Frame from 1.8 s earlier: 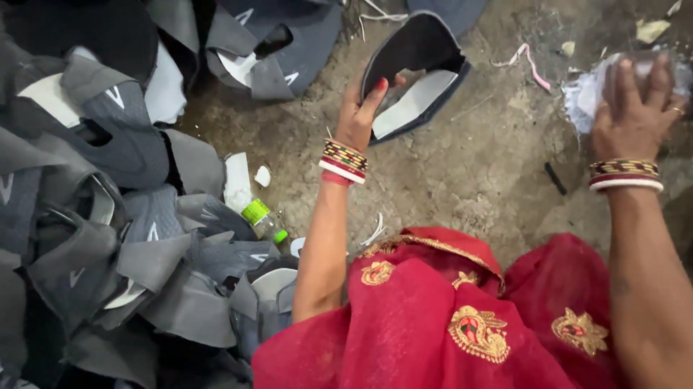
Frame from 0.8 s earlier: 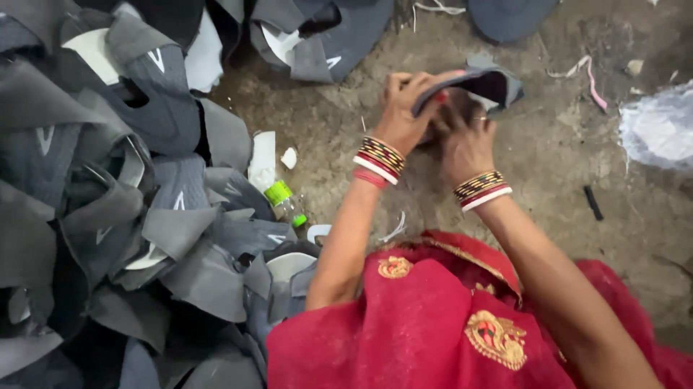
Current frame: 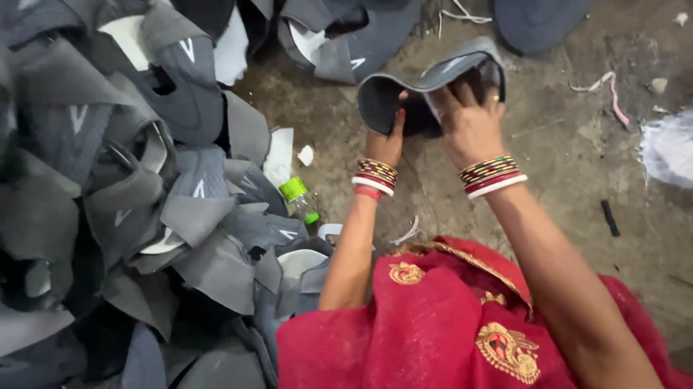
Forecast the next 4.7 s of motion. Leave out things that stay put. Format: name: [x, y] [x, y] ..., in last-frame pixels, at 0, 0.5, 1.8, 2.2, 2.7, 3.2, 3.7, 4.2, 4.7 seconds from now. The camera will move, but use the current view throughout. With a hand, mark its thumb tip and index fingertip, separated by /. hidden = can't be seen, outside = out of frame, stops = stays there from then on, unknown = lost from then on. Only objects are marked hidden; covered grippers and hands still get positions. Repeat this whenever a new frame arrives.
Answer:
white and brown sponge block: [455, 95] [446, 119] [442, 121] [464, 111] [482, 115] [440, 128] [411, 161] [515, 187] [537, 43]
grey shoe upper: [431, 89] [442, 98] [488, 83] [510, 69] [517, 66] [468, 114] [423, 138] [470, 122] [443, 147]
left hand: [402, 114]/[398, 102] [407, 112]/[403, 99] [454, 83]/[474, 54] [480, 63]/[489, 35] [488, 72]/[493, 42] [444, 128]/[445, 91] [396, 168]/[387, 147] [428, 110]/[424, 94] [396, 170]/[397, 143]
right hand: [447, 115]/[443, 87] [442, 145]/[429, 112] [431, 164]/[420, 131] [444, 147]/[436, 118] [455, 149]/[452, 116] [418, 173]/[411, 143] [413, 186]/[401, 158] [531, 204]/[517, 156] [592, 43]/[543, 16]

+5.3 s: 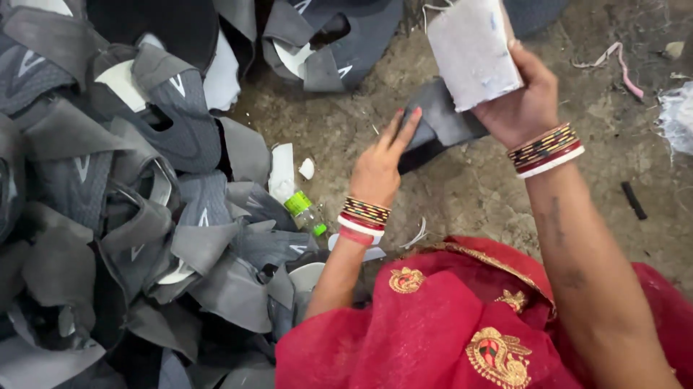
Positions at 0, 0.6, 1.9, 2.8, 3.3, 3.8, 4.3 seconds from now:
white and brown sponge block: [474, 52] [463, 55] [465, 114] [545, 115] [451, 81] [445, 105] [451, 62]
grey shoe upper: [439, 121] [419, 128] [428, 120] [430, 122] [426, 132] stops
left hand: [394, 155]/[417, 113] [446, 180]/[435, 128] [421, 161]/[430, 136] [418, 141]/[416, 131] [405, 132]/[405, 117] [406, 151]/[414, 128] [414, 160]/[411, 133]
right hand: [521, 42]/[481, 29] [499, 48]/[466, 43] [461, 150]/[441, 123] [554, 134]/[568, 87] [449, 115]/[428, 88] [451, 148]/[425, 122] [455, 106]/[431, 76]

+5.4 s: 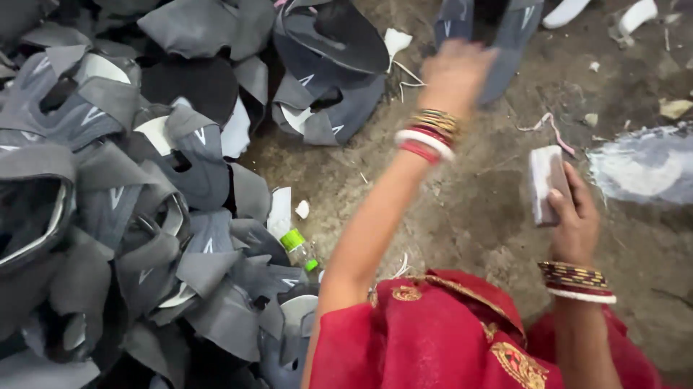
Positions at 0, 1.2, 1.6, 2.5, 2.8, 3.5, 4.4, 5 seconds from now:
white and brown sponge block: [549, 186] hidden [619, 181] [611, 168] [612, 169] [562, 173] [401, 188] [397, 165]
grey shoe upper: [330, 38] [357, 162] [402, 195] [381, 170] [367, 140] [413, 154] [396, 167] [386, 152]
left hand: [487, 85]/[503, 58] [328, 125]/[324, 112] [378, 186]/[395, 164] [358, 177]/[340, 149] [344, 145]/[361, 142] [406, 149]/[415, 127] [375, 181]/[378, 164] [360, 178]/[357, 169]

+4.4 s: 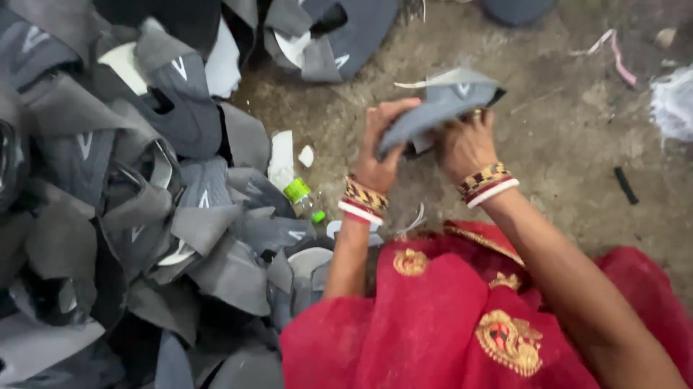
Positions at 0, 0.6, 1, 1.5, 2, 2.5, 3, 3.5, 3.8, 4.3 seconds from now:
white and brown sponge block: [433, 136] [430, 108] [459, 123] [472, 117] [485, 111] [508, 90] [529, 71] [681, 27] [506, 1] [474, 74]
grey shoe upper: [444, 108] [420, 92] [442, 92] [494, 89] [547, 35] [563, 16] [569, 7] [442, 91] [431, 121] [422, 132]
left hand: [410, 127]/[416, 104] [384, 123]/[381, 112] [397, 113]/[392, 100] [456, 116]/[457, 82] [530, 4]/outside outside outside [392, 131]/[385, 112] [379, 144]/[379, 122] [451, 175]/[451, 136]
right hand: [441, 144]/[428, 110] [425, 131]/[418, 103] [454, 156]/[432, 120] [464, 157]/[452, 123] [484, 145]/[461, 123] [488, 83]/[494, 52] [504, 109]/[504, 71] outside outside [510, 71]/[478, 61]

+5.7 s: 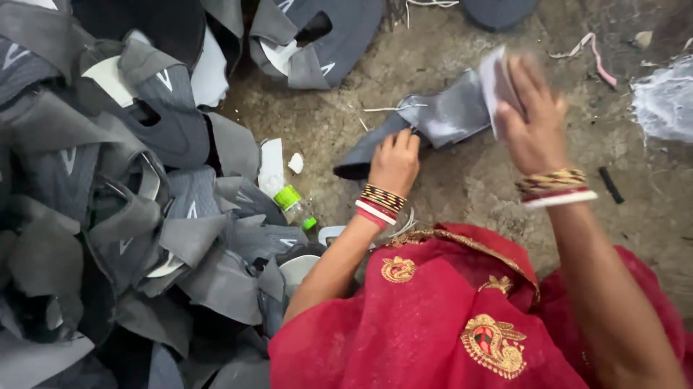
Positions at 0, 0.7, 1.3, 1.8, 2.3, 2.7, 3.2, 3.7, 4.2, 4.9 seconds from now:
white and brown sponge block: [504, 89] [421, 47] [436, 117] [472, 52] [496, 109] [590, 122] [677, 122] outside outside [488, 108]
grey shoe upper: [422, 121] [407, 118] [420, 102] [414, 109] hidden hidden hidden hidden hidden hidden
grey shoe upper: [314, 35] [314, 35] [314, 35] [314, 35] [314, 35] [314, 35] [330, 81] [362, 88] [399, 91] [501, 57]
left hand: [411, 150]/[412, 142] [386, 130]/[391, 115] [387, 144]/[396, 123] [383, 140]/[367, 127] outside [373, 71]/[324, 27] [303, 103]/[312, 95] [374, 123]/[337, 91] [380, 74]/[369, 73] [468, 73]/[459, 48]
right hand: [510, 107]/[514, 65] [420, 83]/[396, 59] [447, 157]/[413, 128] [485, 76]/[484, 35] [506, 121]/[516, 90] [592, 138]/[614, 99] unknown

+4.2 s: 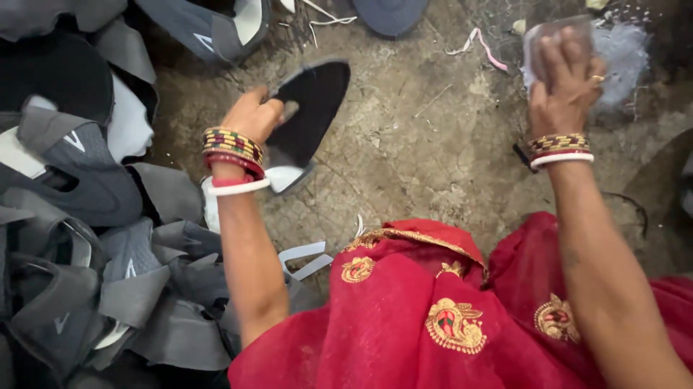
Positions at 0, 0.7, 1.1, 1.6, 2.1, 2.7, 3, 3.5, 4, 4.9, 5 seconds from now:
white and brown sponge block: [559, 52] [380, 118] [376, 94] [357, 111] [338, 127] [323, 121] [328, 133] [352, 129] [369, 144] [389, 125] [396, 96]
grey shoe upper: [301, 119] [373, 72] [363, 79] [356, 121] [319, 122] [310, 121] [318, 122] [341, 111] [353, 113] [403, 72] [401, 58]
left hand: [276, 108]/[270, 108] [354, 90]/[342, 68] [351, 96]/[352, 76] [335, 152]/[336, 108] [312, 147]/[300, 131] [315, 150]/[295, 132] [319, 147]/[307, 135] [327, 146]/[311, 134] [332, 146]/[294, 122] [375, 86]/[373, 69] [383, 83]/[375, 60]
right hand: [541, 87]/[545, 45] [388, 135]/[372, 107] [371, 126]/[361, 103] [366, 139]/[355, 117] [348, 135]/[326, 117] [327, 142]/[302, 118] [336, 159]/[311, 134] [359, 161]/[337, 134] [376, 175]/[351, 147] [394, 162]/[369, 141] [394, 133]/[373, 109]

